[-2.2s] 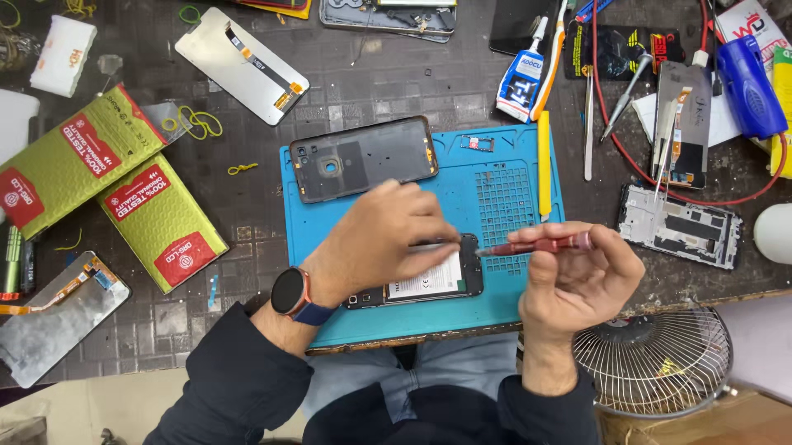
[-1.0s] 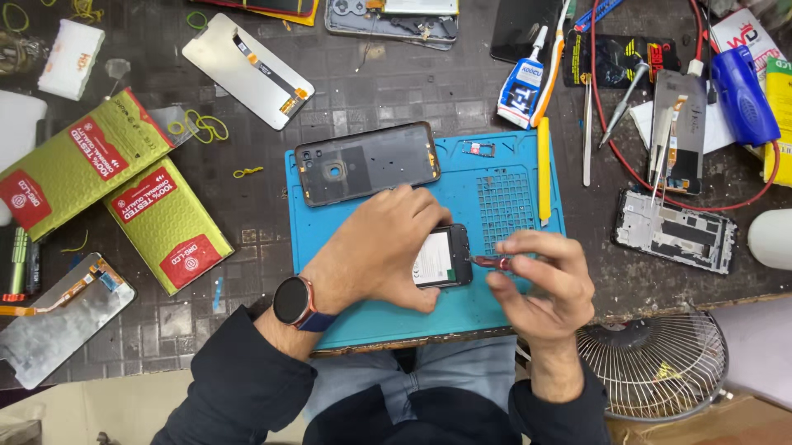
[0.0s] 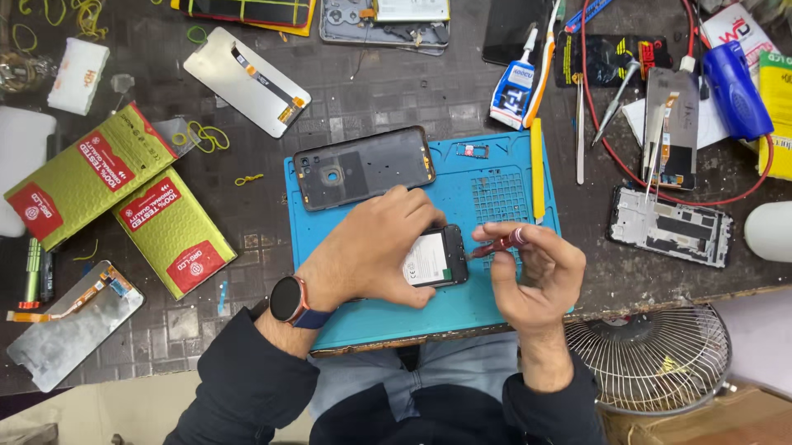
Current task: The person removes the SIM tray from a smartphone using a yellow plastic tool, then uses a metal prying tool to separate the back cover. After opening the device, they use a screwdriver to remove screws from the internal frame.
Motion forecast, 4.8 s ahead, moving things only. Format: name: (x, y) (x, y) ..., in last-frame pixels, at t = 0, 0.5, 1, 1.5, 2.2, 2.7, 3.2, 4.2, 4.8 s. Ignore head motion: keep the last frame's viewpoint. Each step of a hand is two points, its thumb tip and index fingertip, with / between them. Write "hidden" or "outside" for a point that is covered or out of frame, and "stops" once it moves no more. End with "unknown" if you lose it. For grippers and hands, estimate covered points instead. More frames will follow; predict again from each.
red precision screwdriver: (497, 245) (496, 251) (492, 255) (496, 256) (511, 253) (511, 260) (483, 272) (485, 288) (482, 277)
left hand: (426, 289)/(435, 227) (424, 293)/(431, 230) (423, 297)/(432, 228) (425, 297)/(433, 232) (439, 303)/(433, 231) (440, 258)/(440, 250) (373, 176)/(379, 155) (432, 247)/(430, 231) (431, 246)/(426, 231)
right hand: (492, 253)/(525, 230) (485, 259)/(527, 238) (495, 259)/(520, 240) (493, 265)/(528, 243) (516, 258)/(566, 233) (510, 262)/(562, 240) (482, 265)/(508, 245) (478, 288)/(507, 269) (477, 279)/(504, 261)

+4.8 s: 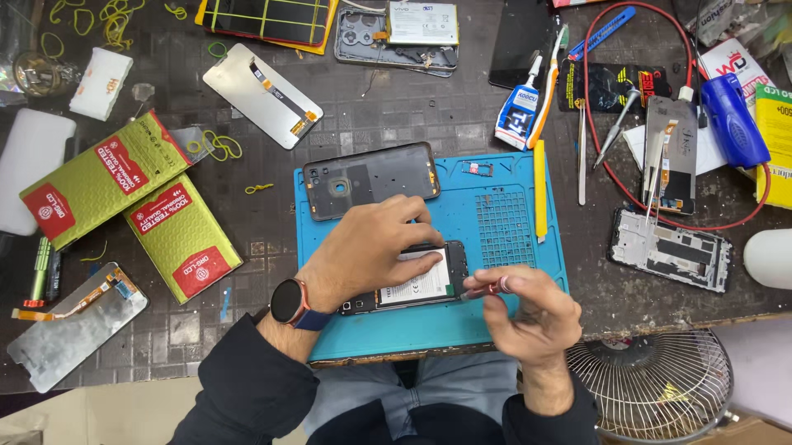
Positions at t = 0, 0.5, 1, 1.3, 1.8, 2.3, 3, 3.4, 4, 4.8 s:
red precision screwdriver: (488, 290) (488, 297) (488, 296) (488, 293) (488, 292) (494, 285) (490, 296) (491, 294) (490, 287) (511, 273)
left hand: (437, 260)/(433, 245) (435, 259)/(431, 246) (435, 260)/(432, 245) (435, 261)/(433, 246) (437, 259)/(432, 250) (438, 260)/(433, 251) (437, 260)/(432, 251) (438, 261)/(434, 252) (436, 259)/(431, 252) (421, 226)/(425, 215)
right hand: (482, 292)/(509, 275) (488, 300)/(517, 288) (490, 305)/(517, 286) (496, 296)/(518, 282) (485, 301)/(514, 282) (498, 288)/(525, 269) (492, 303)/(518, 289) (491, 301)/(518, 290) (493, 293)/(516, 267) (513, 279)/(542, 246)

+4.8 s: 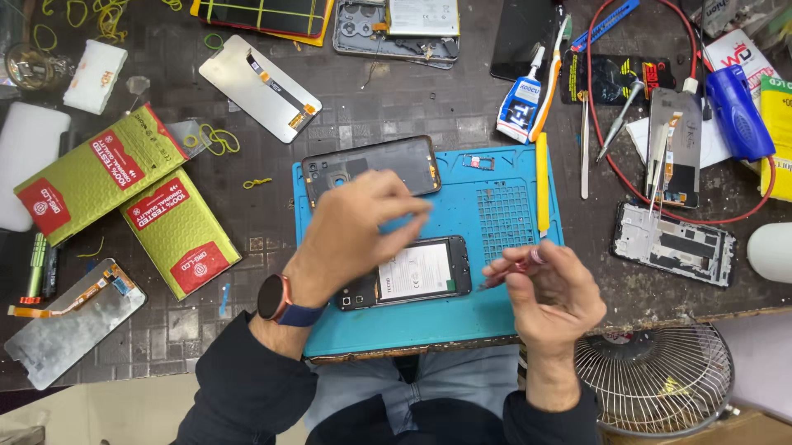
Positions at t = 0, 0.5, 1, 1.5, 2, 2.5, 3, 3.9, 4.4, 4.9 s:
red precision screwdriver: (512, 268) (495, 281) (493, 288) (493, 294) (491, 292) (495, 289) (498, 286) (498, 280) (497, 283) (518, 275)
left hand: (421, 221)/(424, 210) (386, 191)/(387, 157) (400, 198)/(400, 171) (435, 252)/(435, 224) (434, 251)/(433, 226) (434, 251)/(431, 228) (431, 246)/(428, 235) (432, 245)/(429, 237) (432, 245)/(429, 238) (440, 284)/(445, 260)
right hand: (515, 275)/(544, 241) (493, 281)/(515, 260) (500, 295)/(510, 275) (488, 303)/(515, 281) (488, 299)/(512, 284) (503, 290)/(523, 273) (505, 296)/(530, 271) (504, 286)/(530, 258) (498, 291)/(525, 267) (533, 276)/(575, 253)

